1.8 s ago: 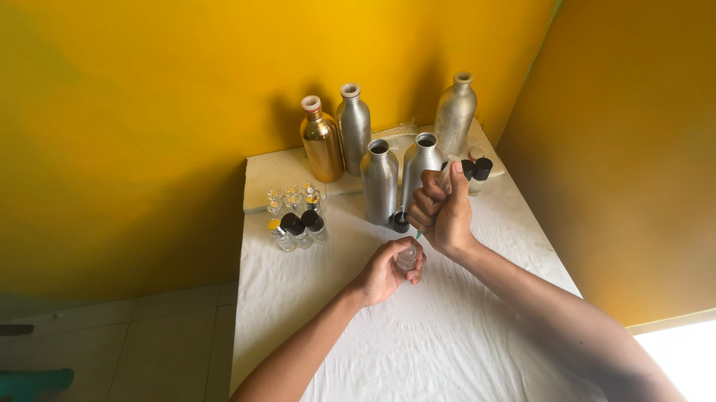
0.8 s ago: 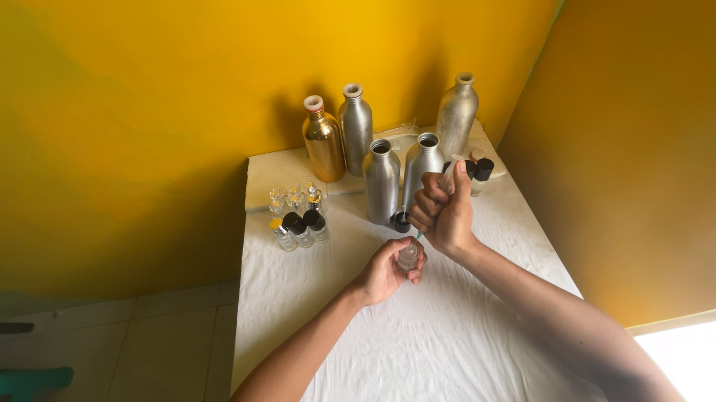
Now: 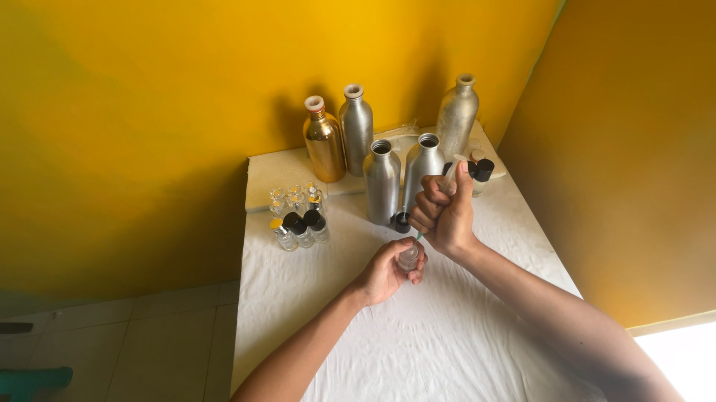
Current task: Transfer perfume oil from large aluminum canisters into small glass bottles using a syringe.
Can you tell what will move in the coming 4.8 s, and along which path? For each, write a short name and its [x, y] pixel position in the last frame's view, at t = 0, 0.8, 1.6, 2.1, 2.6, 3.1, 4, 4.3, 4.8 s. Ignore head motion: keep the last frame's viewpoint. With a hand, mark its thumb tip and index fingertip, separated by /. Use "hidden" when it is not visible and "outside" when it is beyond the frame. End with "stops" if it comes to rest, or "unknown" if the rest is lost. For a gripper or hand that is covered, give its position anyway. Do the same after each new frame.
clear syringe with green needle hub: [442, 195] [446, 186] [404, 94] [393, 101] [386, 102] [388, 99] [397, 87] [383, 95] [433, 117]
left hand: [411, 238]/[421, 253] [407, 236]/[420, 253] [407, 241]/[416, 258] [408, 242]/[418, 258] [410, 238]/[422, 254] [407, 242]/[417, 258] [407, 242]/[416, 259] [407, 243]/[417, 260] [418, 258]/[423, 254]
right hand: [471, 161]/[450, 201] [491, 149]/[459, 189] [432, 44]/[422, 89] [404, 55]/[406, 94] [392, 67]/[388, 97] [402, 57]/[395, 99] [420, 44]/[415, 83] [395, 76]/[391, 93] [412, 130]/[407, 105]

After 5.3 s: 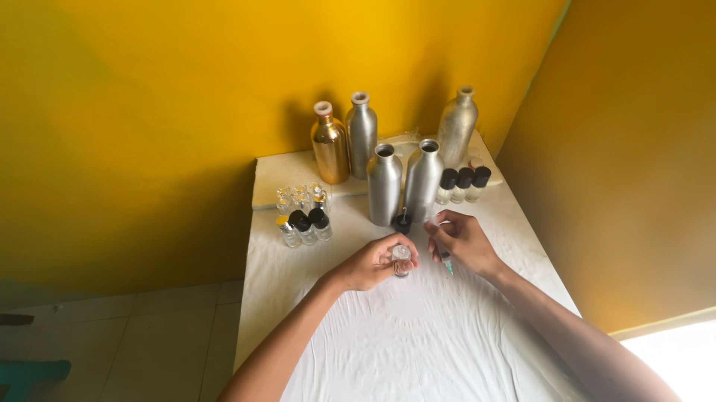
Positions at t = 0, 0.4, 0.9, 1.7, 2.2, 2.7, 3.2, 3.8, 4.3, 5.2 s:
small clear glass bottle: [401, 261] [400, 259] [403, 261] [403, 264] [403, 263] [405, 266] [407, 265] [406, 265] [407, 265] [434, 227]
black cap with dip tube: [403, 223] [403, 223] [403, 220] [441, 228] [419, 250] [408, 254] [411, 253] [410, 253] [410, 253] [438, 211]
left hand: [414, 266]/[417, 253] [419, 274]/[416, 254] [416, 277]/[414, 259] [414, 280]/[409, 256] [408, 276]/[402, 257] [410, 276]/[402, 259] [411, 276]/[401, 257] [409, 280]/[405, 257] [411, 279]/[405, 254] [411, 269]/[408, 232]
right hand: [428, 227]/[434, 232] [422, 247]/[441, 243] [400, 227]/[422, 222] [431, 239]/[431, 225] [417, 267]/[410, 238] [422, 269]/[405, 246] [421, 269]/[408, 247] [414, 267]/[413, 252] [413, 267]/[411, 253] [420, 223]/[428, 210]

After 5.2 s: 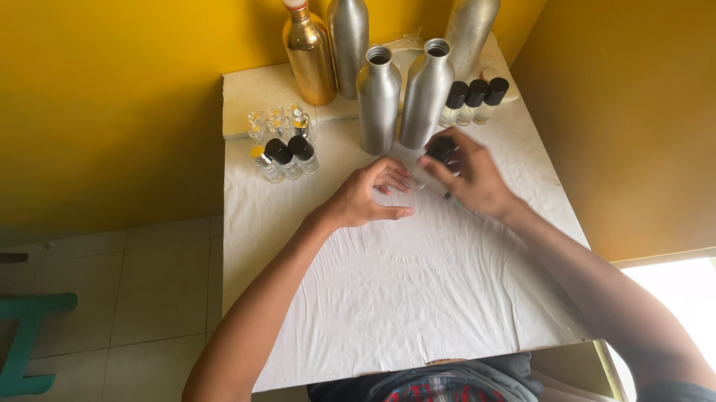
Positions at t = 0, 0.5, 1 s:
small clear glass bottle: [436, 169] [491, 135] [495, 130]
black cap with dip tube: [442, 150] [503, 118] [505, 114]
right hand: [421, 164]/[430, 148] [487, 128]/[504, 120] [486, 135]/[506, 116]

